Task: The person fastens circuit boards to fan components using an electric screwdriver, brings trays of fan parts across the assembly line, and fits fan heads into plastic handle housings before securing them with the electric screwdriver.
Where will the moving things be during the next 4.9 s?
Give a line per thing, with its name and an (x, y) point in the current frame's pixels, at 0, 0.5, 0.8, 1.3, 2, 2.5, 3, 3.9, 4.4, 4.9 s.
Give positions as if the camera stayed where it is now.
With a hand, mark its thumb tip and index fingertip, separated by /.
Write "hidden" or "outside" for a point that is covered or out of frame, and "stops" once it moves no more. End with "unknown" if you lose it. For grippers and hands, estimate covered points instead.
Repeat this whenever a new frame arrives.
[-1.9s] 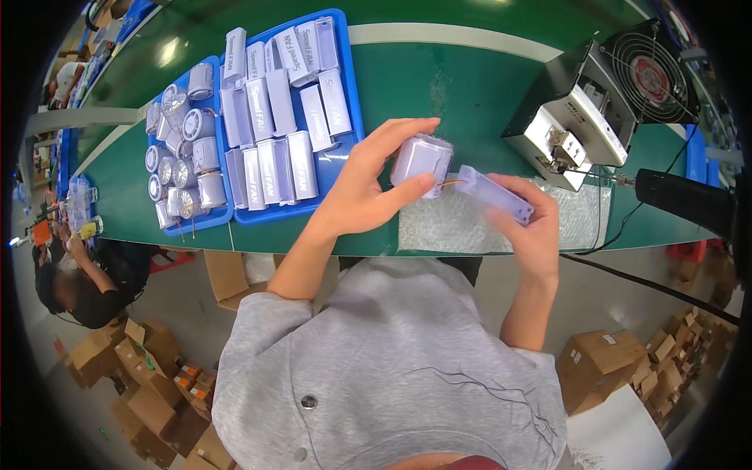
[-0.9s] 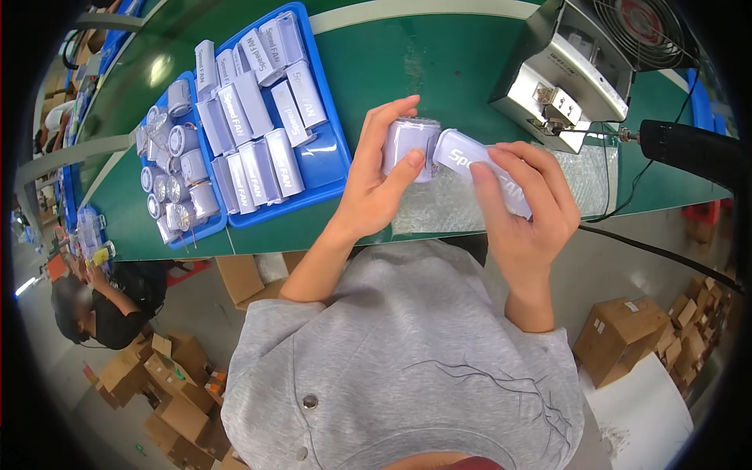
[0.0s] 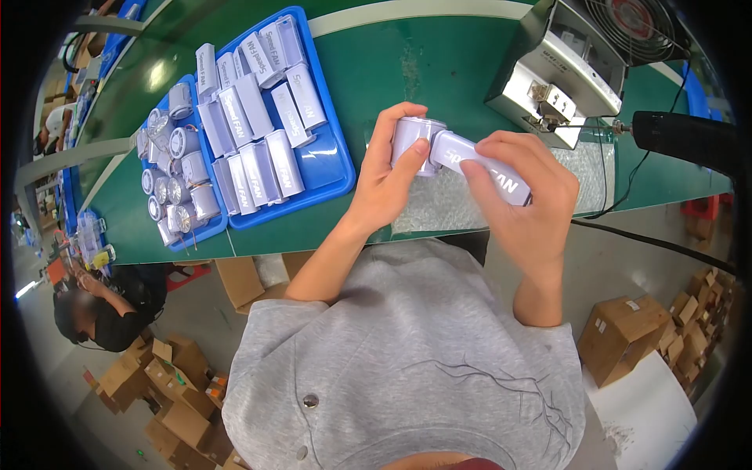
lavender cylindrical fan head: (417, 145) (430, 149) (435, 154) (467, 175) (475, 183) (475, 183) (474, 185) (475, 188) (477, 190) (474, 195)
lavender Speed FAN handle housing: (481, 167) (479, 162) (479, 166) (504, 193) (517, 206) stops
left hand: (423, 144)/(423, 110) (424, 138)/(448, 120) (428, 139)/(450, 128) (468, 200)/(486, 159) (477, 208)/(496, 168) (476, 208)/(493, 167) (478, 211)/(494, 170) (479, 212)/(492, 172) (480, 215)/(489, 165) (481, 217)/(489, 167)
right hand: (471, 170)/(487, 153) (442, 180)/(462, 129) (444, 176)/(464, 132) (482, 201)/(496, 165) (493, 208)/(507, 173) (502, 209)/(506, 175) stops

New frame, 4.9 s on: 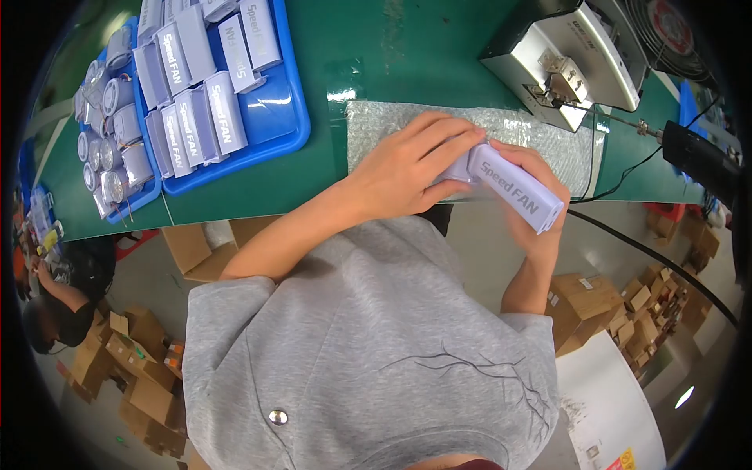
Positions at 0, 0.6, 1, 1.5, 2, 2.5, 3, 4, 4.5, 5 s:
right hand: (488, 182)/(498, 152) (483, 187)/(504, 151) (485, 186)/(503, 155) (492, 184)/(502, 156) (489, 186)/(503, 156) (496, 178)/(521, 151) (488, 183)/(506, 148) (483, 178)/(506, 153) (487, 180)/(503, 151) (482, 182)/(500, 156)

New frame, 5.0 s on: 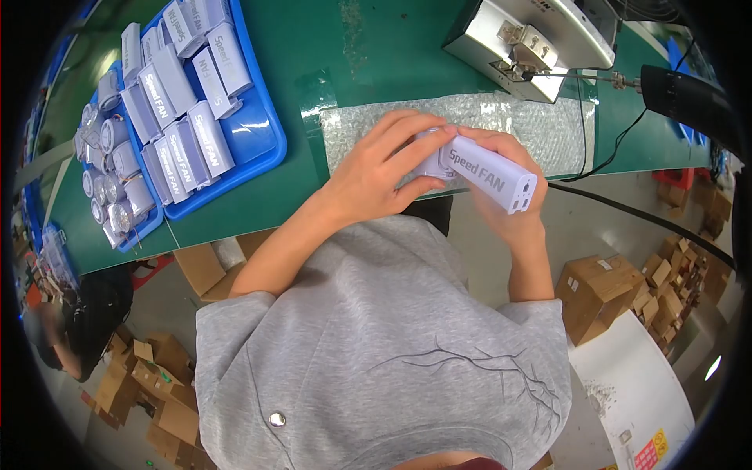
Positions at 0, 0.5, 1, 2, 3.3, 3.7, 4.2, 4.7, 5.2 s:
lavender Speed FAN handle housing: (489, 173) (491, 176) (492, 172) (493, 177) (497, 186) (496, 183) (495, 184) (495, 179) (484, 154)
left hand: (435, 185)/(452, 133) (435, 184)/(455, 134) (439, 183)/(458, 133) (440, 185)/(455, 134) (441, 186)/(439, 136) (442, 184)/(438, 134) (440, 186)/(434, 136) (437, 185)/(438, 139) (437, 177)/(435, 133)
right hand: (461, 170)/(472, 140) (463, 168)/(477, 145) (465, 166)/(476, 140) (464, 168)/(479, 143) (460, 175)/(481, 154) (456, 173)/(477, 152) (457, 170)/(475, 151) (455, 168)/(472, 150) (656, 155)/(668, 100)

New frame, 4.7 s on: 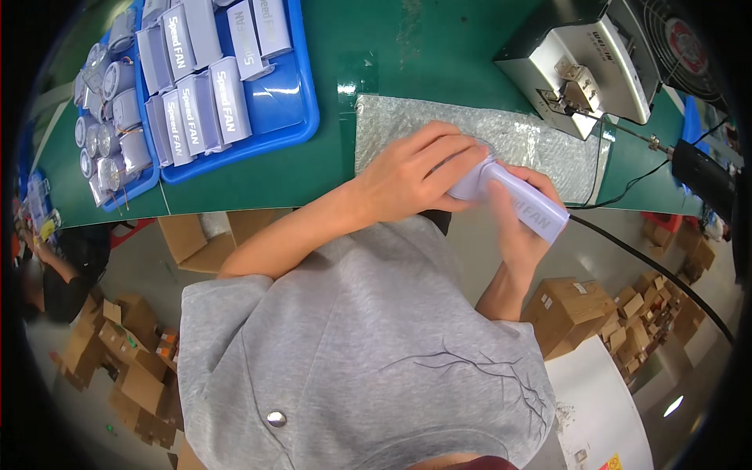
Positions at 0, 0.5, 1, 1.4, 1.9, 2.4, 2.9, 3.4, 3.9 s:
lavender cylindrical fan head: (469, 180) (461, 167) (468, 138) (484, 135) (483, 134) (478, 132) (477, 132) (477, 131) hidden
lavender Speed FAN handle housing: (525, 201) (520, 176) (495, 140) (528, 126) (520, 134) (518, 119) (524, 120) (524, 118) hidden
black electric screwdriver: (710, 180) (710, 180) (732, 197) (731, 170) (701, 125) (676, 231) (683, 199) (681, 189) (683, 188)
left hand: (466, 194)/(482, 152) (469, 187)/(482, 146) (481, 183)/(487, 112) (495, 155)/(524, 111) (486, 161)/(513, 110) (478, 155)/(496, 109) stops
right hand: (490, 183)/(507, 169) (668, 212)/(687, 166) unknown

